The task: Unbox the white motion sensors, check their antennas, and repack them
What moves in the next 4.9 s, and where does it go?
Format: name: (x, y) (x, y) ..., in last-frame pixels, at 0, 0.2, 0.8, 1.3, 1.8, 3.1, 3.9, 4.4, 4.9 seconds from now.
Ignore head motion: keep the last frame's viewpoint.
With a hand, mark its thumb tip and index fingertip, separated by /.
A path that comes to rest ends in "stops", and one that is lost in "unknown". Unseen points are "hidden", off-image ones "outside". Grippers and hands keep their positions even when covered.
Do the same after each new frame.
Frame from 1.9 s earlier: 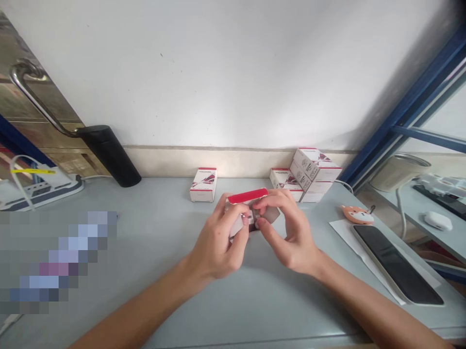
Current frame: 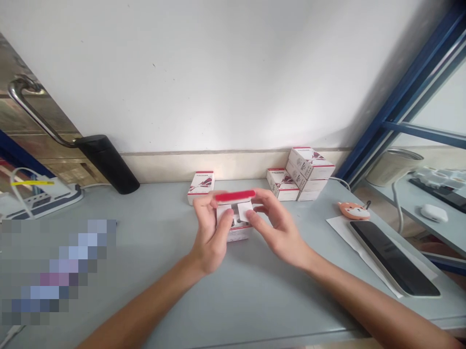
white and red sensor box: (235, 217) (237, 220) (238, 218) (237, 213) (237, 210) (241, 191) (219, 182) stops
white and red sensor box: (282, 184) (282, 184) (282, 184) (282, 184) (282, 184) (282, 184) (282, 184) (269, 183) (257, 196)
left hand: (228, 211)/(219, 207) (227, 213)/(220, 207) (232, 209)/(240, 202) (230, 213)/(242, 202) (227, 213)/(239, 202) (209, 194)/(211, 185) (211, 200)/(205, 186) (206, 199)/(201, 186) (234, 206)/(229, 187)
right hand: (250, 213)/(244, 199) (252, 209)/(245, 200) (252, 208)/(247, 201) (252, 213)/(246, 209) (250, 217)/(243, 208) (254, 212)/(253, 192) (267, 185)/(258, 173) (268, 195)/(268, 178) (272, 184)/(263, 188)

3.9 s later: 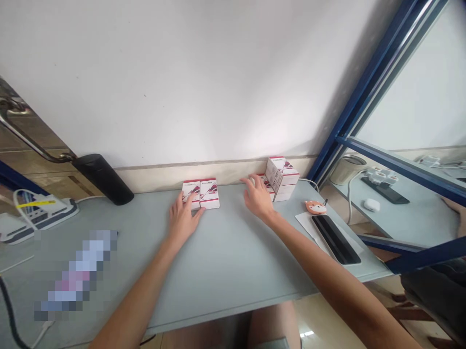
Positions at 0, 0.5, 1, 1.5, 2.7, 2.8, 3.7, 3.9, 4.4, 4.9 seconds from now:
white and red sensor box: (265, 185) (252, 189) (241, 201) (226, 215) (227, 216) (225, 217) (233, 213) (240, 213) (241, 208) (239, 213)
white motion sensor: hidden hidden hidden hidden hidden hidden hidden hidden (256, 199) (263, 189)
clear plastic bag: hidden hidden hidden hidden hidden hidden hidden hidden (260, 195) (265, 187)
left hand: (203, 206)/(197, 195) (199, 206)/(193, 195) (222, 212)/(217, 196) (232, 222)/(221, 203) (230, 224)/(230, 217) (230, 225)/(232, 217) (232, 226)/(230, 216) (233, 228)/(242, 210) (228, 225)/(234, 212) (228, 222)/(230, 207)
right hand: (249, 191)/(242, 181) (251, 199)/(251, 185) (252, 192)/(246, 194) (235, 221)/(234, 201) (237, 223)/(227, 217) (235, 223)/(227, 216) (251, 203)/(245, 204) (259, 203)/(255, 205) (266, 190)/(261, 190) (283, 178)/(278, 181)

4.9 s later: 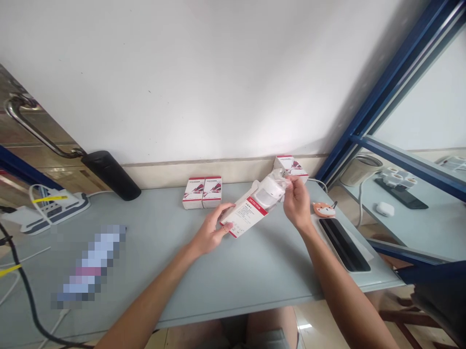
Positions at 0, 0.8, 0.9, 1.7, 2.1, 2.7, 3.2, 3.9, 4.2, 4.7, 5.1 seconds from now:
white and red sensor box: (244, 214) (237, 210) (239, 211) (239, 211) (239, 211) (239, 211) (239, 211) (239, 211) (239, 211) (249, 202) (246, 201)
white motion sensor: (269, 191) (259, 206) (253, 206) (225, 204) (217, 202) (219, 201) (216, 200) (238, 177) (234, 179) (230, 202) (237, 221)
clear plastic bag: (272, 188) (260, 202) (255, 202) (258, 184) (246, 185) (251, 187) (244, 188) stops
left hand: (232, 223)/(234, 207) (230, 214)/(232, 205) (227, 212)/(232, 203) (215, 206)/(221, 202) (208, 205)/(212, 200) (210, 207)/(212, 199) (208, 205)/(209, 198) (232, 180)/(238, 175) (228, 180)/(229, 177) (225, 210)/(228, 199) (228, 211)/(241, 205)
right hand: (291, 181)/(285, 183) (271, 187)/(269, 193) (267, 188)/(266, 195) (275, 183)/(274, 189) (261, 191)/(264, 187) (262, 190)/(262, 192) (251, 204)/(245, 203) (257, 202)/(250, 204) (257, 202)/(249, 203) (263, 196)/(257, 195) (248, 200)/(244, 211)

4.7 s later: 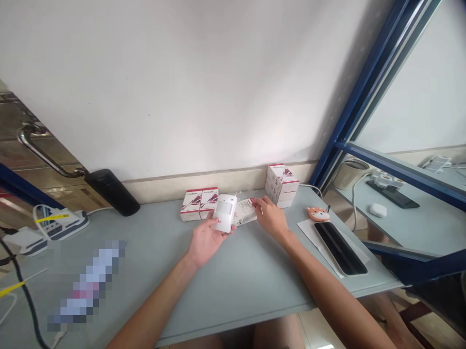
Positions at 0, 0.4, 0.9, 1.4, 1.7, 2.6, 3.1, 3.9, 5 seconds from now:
white motion sensor: (225, 212) (233, 231) (233, 235) (231, 235) (230, 235) (231, 247) (226, 229) (221, 231) (221, 230)
left hand: (221, 220)/(223, 209) (223, 221)/(236, 215) (225, 230)/(241, 232) (223, 232)/(239, 230) (222, 231)/(237, 233) (228, 231)/(235, 253) (218, 225)/(231, 222) (212, 231)/(225, 225) (212, 231)/(225, 226)
right hand: (258, 205)/(253, 204) (242, 210)/(240, 220) (244, 212)/(239, 219) (242, 213)/(238, 221) (242, 213)/(238, 220) (313, 178)/(309, 181) unknown

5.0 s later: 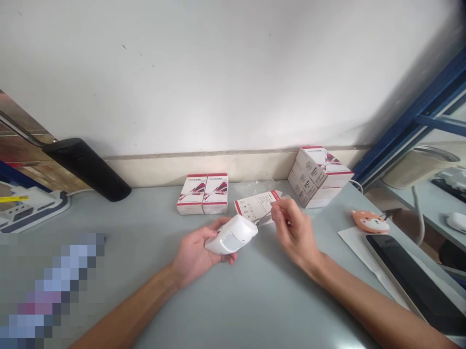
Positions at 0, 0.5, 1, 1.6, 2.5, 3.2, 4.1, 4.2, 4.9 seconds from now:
white motion sensor: (232, 236) (237, 251) (240, 249) (238, 254) (221, 218) (220, 226) (229, 231) (229, 232) (224, 229)
clear plastic bag: (252, 189) (252, 189) (252, 189) (252, 189) hidden (239, 182) (242, 192) (245, 193) (257, 195)
left hand: (217, 235)/(237, 228) (220, 245)/(243, 241) (224, 245)/(246, 239) (224, 244)/(247, 241) (208, 226)/(225, 212) (210, 226)/(226, 212) (224, 239)/(233, 216) (226, 239)/(228, 212) (226, 239)/(220, 210)
right hand: (278, 210)/(277, 216) (264, 236)/(277, 242) (265, 234)/(275, 237) (265, 234)/(275, 238) (241, 192)/(246, 186) (243, 190)/(245, 188) (258, 206)/(256, 209) (255, 210)/(253, 212) (250, 219)/(250, 223)

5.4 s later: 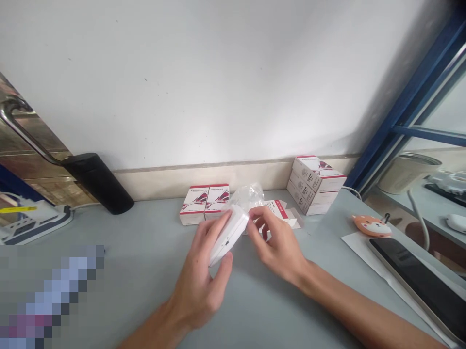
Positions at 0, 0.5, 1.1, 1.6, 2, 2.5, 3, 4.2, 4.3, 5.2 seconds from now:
white motion sensor: (228, 235) (224, 231) (222, 225) (245, 230) (243, 230) (243, 232) (217, 216) (233, 224) (234, 230) (231, 238)
clear plastic bag: (246, 201) (251, 197) (232, 205) (245, 213) (243, 224) (243, 230) (215, 211) (233, 221) (234, 227) (234, 235)
left hand: (233, 253)/(228, 215) (233, 252)/(223, 209) (214, 228)/(221, 215) (243, 246)/(240, 228) (241, 247)/(239, 236) (247, 254)/(240, 232) (211, 212)/(218, 206) (229, 232)/(205, 196) (236, 244)/(213, 201) (236, 249)/(242, 224)
right hand: (250, 224)/(249, 223) (246, 232)/(243, 232) (240, 238)/(241, 236) (249, 245)/(253, 233) (249, 253)/(255, 242) (247, 261)/(248, 252) (255, 213)/(263, 222) (255, 211)/(258, 215) (254, 215)/(257, 218) (247, 222)/(251, 228)

